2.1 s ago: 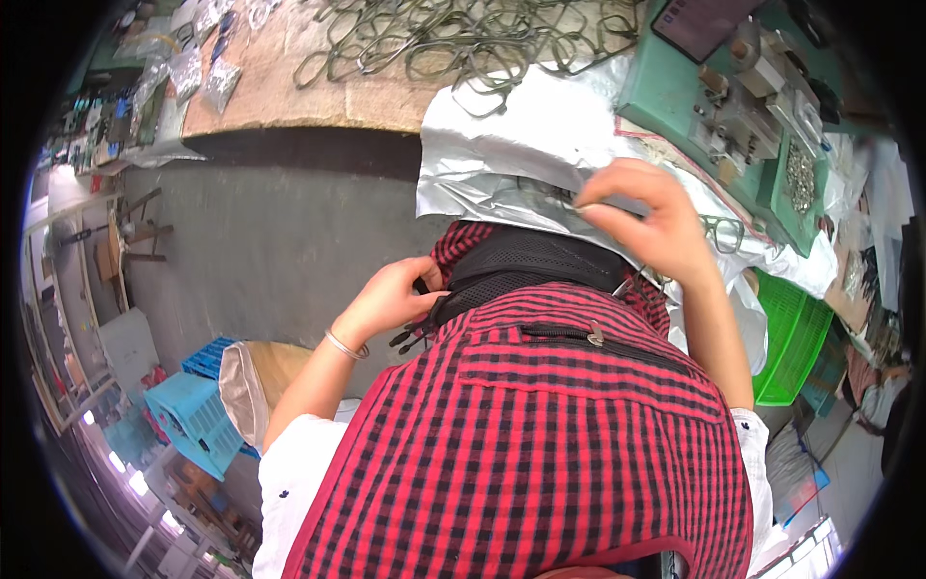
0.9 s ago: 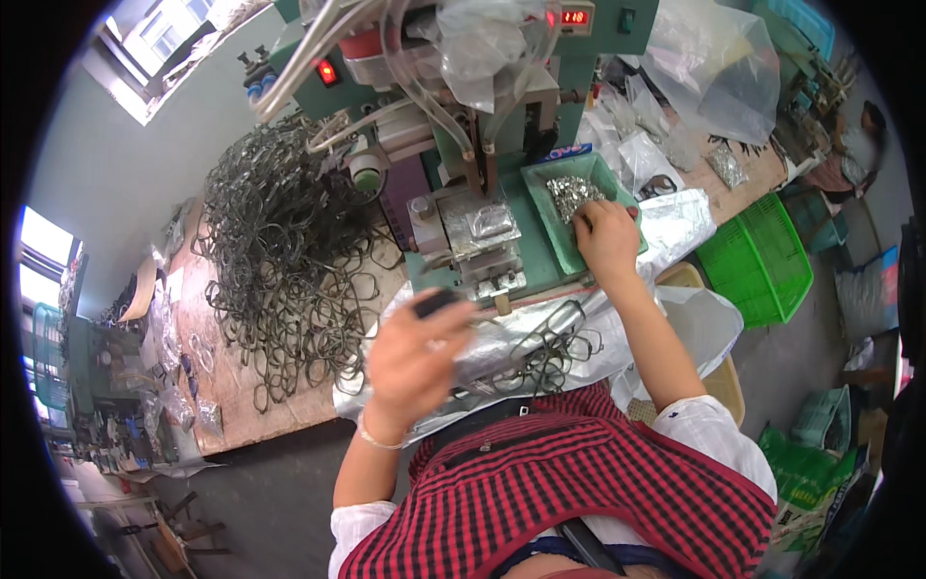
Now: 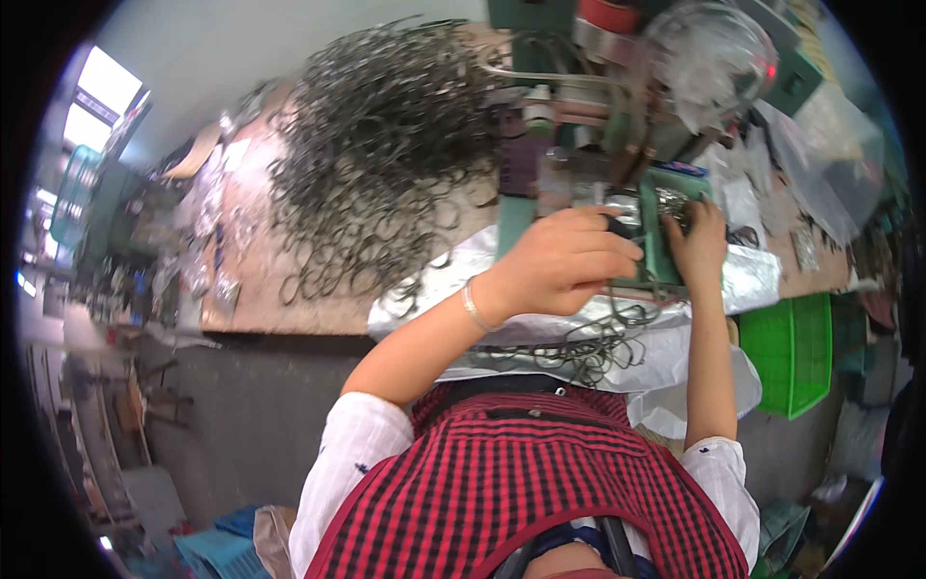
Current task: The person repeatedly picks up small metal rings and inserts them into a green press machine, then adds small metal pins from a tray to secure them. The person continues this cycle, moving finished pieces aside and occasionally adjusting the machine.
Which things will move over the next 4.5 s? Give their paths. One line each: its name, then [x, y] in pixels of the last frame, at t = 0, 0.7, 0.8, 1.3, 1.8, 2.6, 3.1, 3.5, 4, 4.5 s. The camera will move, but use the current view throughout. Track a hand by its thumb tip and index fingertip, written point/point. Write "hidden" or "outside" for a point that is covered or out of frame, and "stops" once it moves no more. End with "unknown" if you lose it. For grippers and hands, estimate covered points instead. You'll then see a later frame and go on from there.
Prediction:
grey-green eyeglass frame: hidden [394, 249] [404, 219] [451, 192] [542, 95] [613, 261] stops
grey-green eyeglass frame: hidden hidden hidden hidden hidden hidden hidden hidden [414, 239] [541, 174]
left hand: [600, 278]/[627, 273] [377, 247]/[378, 228] [391, 218]/[392, 198] [438, 189]/[450, 182] [510, 106]/[512, 79] [588, 237]/[609, 266] [450, 432]/[447, 405] [418, 251]/[414, 240] [403, 216]/[401, 212] [530, 193]/[511, 172]
right hand: [678, 218]/[691, 209] [690, 207]/[690, 203] [704, 225]/[706, 218] [635, 189]/[643, 167] [611, 182]/[635, 143] [676, 224]/[684, 225] [679, 211]/[680, 203] [695, 259]/[697, 249] [621, 189]/[640, 155] [610, 187]/[623, 153]

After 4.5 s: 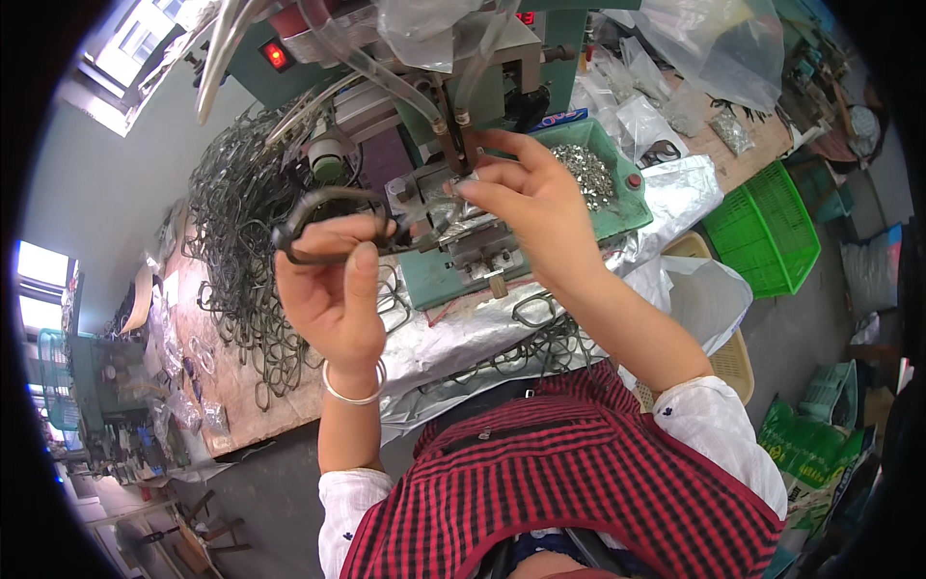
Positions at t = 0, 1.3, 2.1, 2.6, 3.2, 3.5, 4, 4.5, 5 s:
grey-green eyeglass frame: [369, 224] [321, 180] [313, 150] [288, 313] [325, 246] [292, 217] [318, 150] [508, 263] [501, 267]
left hand: [366, 248]/[341, 237] [342, 195]/[314, 196] [294, 164]/[279, 161] [268, 327]/[264, 322] [312, 262]/[300, 261] [287, 228]/[263, 225] [312, 163]/[297, 162] [493, 266]/[497, 269] [342, 283]/[331, 269]
right hand: [463, 188]/[471, 143] [483, 200]/[490, 133] [519, 157]/[508, 134] [580, 170]/[579, 165] [477, 187]/[481, 177] [474, 188]/[479, 159] [477, 180]/[492, 136] [607, 163]/[613, 145] [486, 285]/[491, 272]

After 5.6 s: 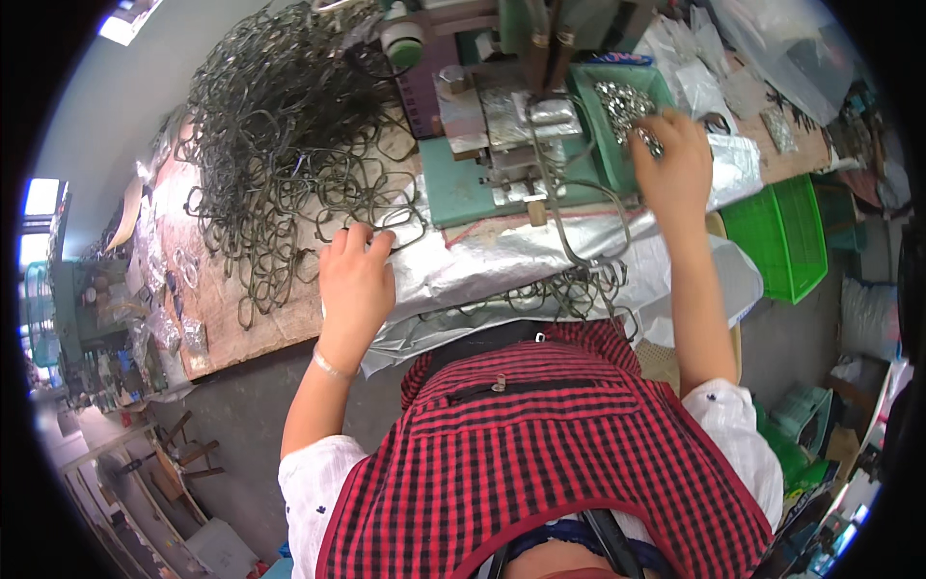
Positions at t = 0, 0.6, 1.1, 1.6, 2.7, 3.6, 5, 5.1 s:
grey-green eyeglass frame: [365, 229] [322, 166] [342, 145] [359, 22] [557, 180] stops
grey-green eyeglass frame: hidden hidden hidden hidden hidden [332, 173] outside [388, 6]
left hand: [378, 257]/[384, 238] [331, 194]/[321, 182] [311, 149]/[305, 131] [360, 32]/[346, 19] [440, 218]/[434, 197] [330, 195]/[324, 188] [346, 30]/[331, 30] [368, 53]/[339, 47]
right hand: [633, 139]/[639, 130] [641, 114]/[639, 107] [547, 98]/[561, 60] [551, 102]/[570, 52] [522, 240]/[537, 249] [532, 249]/[530, 242] [545, 94]/[562, 49] [553, 110]/[567, 51]

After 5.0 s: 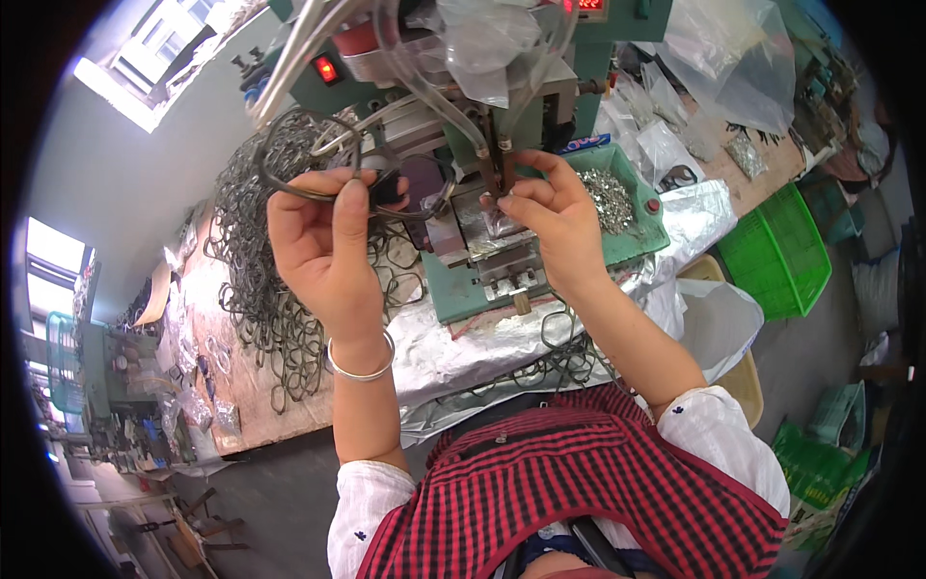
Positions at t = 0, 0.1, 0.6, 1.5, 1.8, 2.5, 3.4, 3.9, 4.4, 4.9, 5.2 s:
grey-green eyeglass frame: [359, 174] [368, 182] [539, 281] [527, 281] [527, 281] [527, 281] hidden hidden hidden hidden hidden
grey-green eyeglass frame: hidden hidden hidden hidden hidden [343, 257] [536, 280] [530, 276] stops
grey-green eyeglass frame: hidden hidden hidden hidden hidden hidden hidden hidden hidden [375, 270] [335, 236]
left hand: [344, 193]/[335, 192] [363, 211]/[343, 209] [512, 286]/[524, 288] [229, 370]/[223, 363] [348, 371]/[347, 347] [345, 268]/[338, 263] [507, 287]/[524, 286] [380, 319]/[374, 306] [383, 227]/[374, 231] [376, 247]/[369, 252] [343, 237]/[318, 227]
right hand: [503, 206]/[513, 161] [510, 219]/[515, 164] [617, 196]/[623, 196] [601, 166]/[599, 159] [606, 192]/[604, 180] [513, 204]/[524, 158] [603, 174]/[609, 169] [621, 180]/[615, 174] [593, 203]/[592, 194] [518, 198]/[519, 169] [507, 200]/[513, 156]

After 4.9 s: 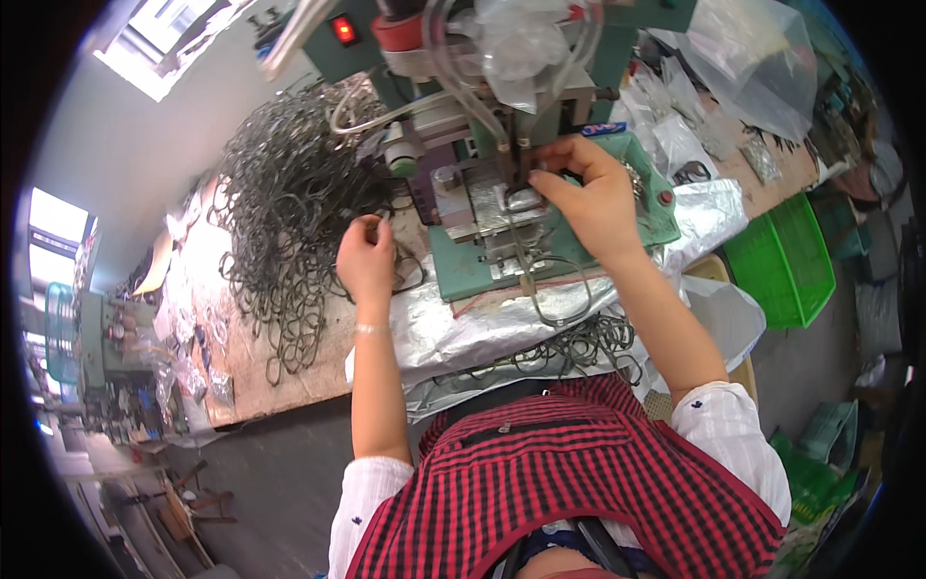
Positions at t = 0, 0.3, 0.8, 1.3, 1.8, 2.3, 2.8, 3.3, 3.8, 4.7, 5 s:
grey-green eyeglass frame: [382, 243] [345, 199] [547, 259] [546, 263] [540, 258] [540, 258] [540, 258] [540, 258] hidden hidden hidden
grey-green eyeglass frame: hidden hidden hidden hidden hidden [342, 276] [327, 227] [521, 256] [548, 254] stops
left hand: [384, 220]/[376, 225] [353, 202]/[328, 190] [520, 275]/[531, 268] [542, 282]/[546, 273] [452, 220]/[420, 198] [335, 279]/[330, 268] [329, 239]/[320, 237] [493, 260]/[494, 252] [535, 277]/[542, 268] [453, 233]/[421, 208] [397, 249]/[385, 223]
right hand: [535, 178]/[537, 149] [524, 178]/[532, 134] [615, 193]/[620, 184] [621, 175]/[621, 166] [601, 178]/[600, 167] [615, 221]/[611, 202] [528, 182]/[543, 132] [580, 198]/[581, 169] [626, 184]/[629, 179] [660, 236]/[663, 227] [547, 167]/[558, 138]

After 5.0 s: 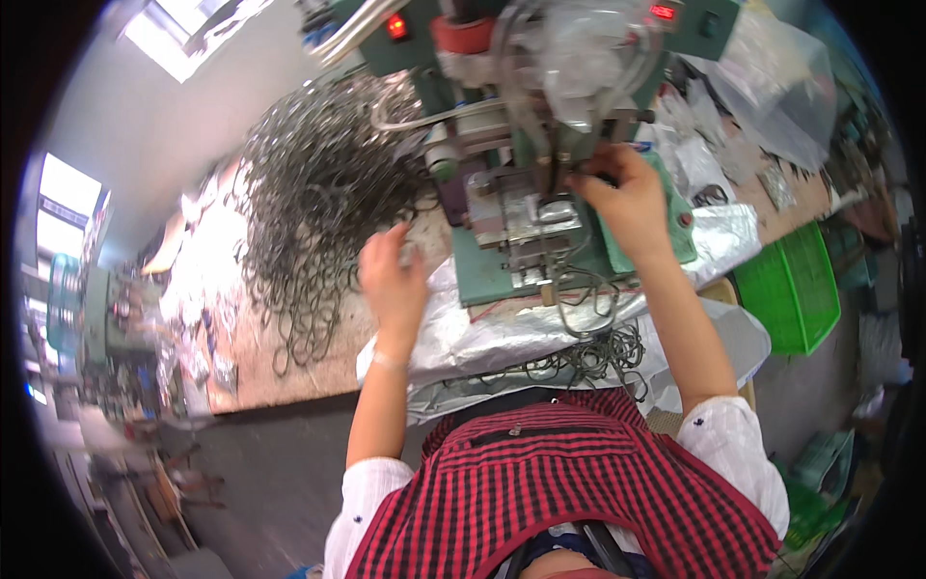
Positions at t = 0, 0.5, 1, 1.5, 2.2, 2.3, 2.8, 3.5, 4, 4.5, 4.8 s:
grey-green eyeglass frame: hidden [338, 255] [567, 277] [575, 264] [577, 264] [577, 264] [577, 264] [577, 264] hidden hidden hidden
grey-green eyeglass frame: hidden hidden hidden hidden hidden hidden [392, 257] [517, 298] [569, 267] [593, 258] [593, 258]
black eyeglass frame: [415, 153] [415, 153] [415, 153] hidden hidden hidden hidden hidden hidden [436, 157] [440, 156]
left hand: [416, 253]/[406, 226] [328, 269]/[317, 251] [545, 247]/[585, 261] [550, 253]/[588, 267] [404, 238]/[399, 241] [396, 238]/[392, 239] [385, 261]/[383, 258] [488, 245]/[515, 232] [553, 247]/[577, 261] [432, 165]/[418, 151] [401, 156]/[398, 155]
right hand: [573, 182]/[584, 154] [544, 196]/[555, 147] [642, 233]/[649, 226] [625, 197]/[625, 186] [649, 220]/[650, 210] [662, 229]/[664, 219] [572, 185]/[576, 155] [589, 213]/[589, 178] [640, 200]/[643, 196] [636, 201]/[636, 192] [651, 215]/[653, 206]

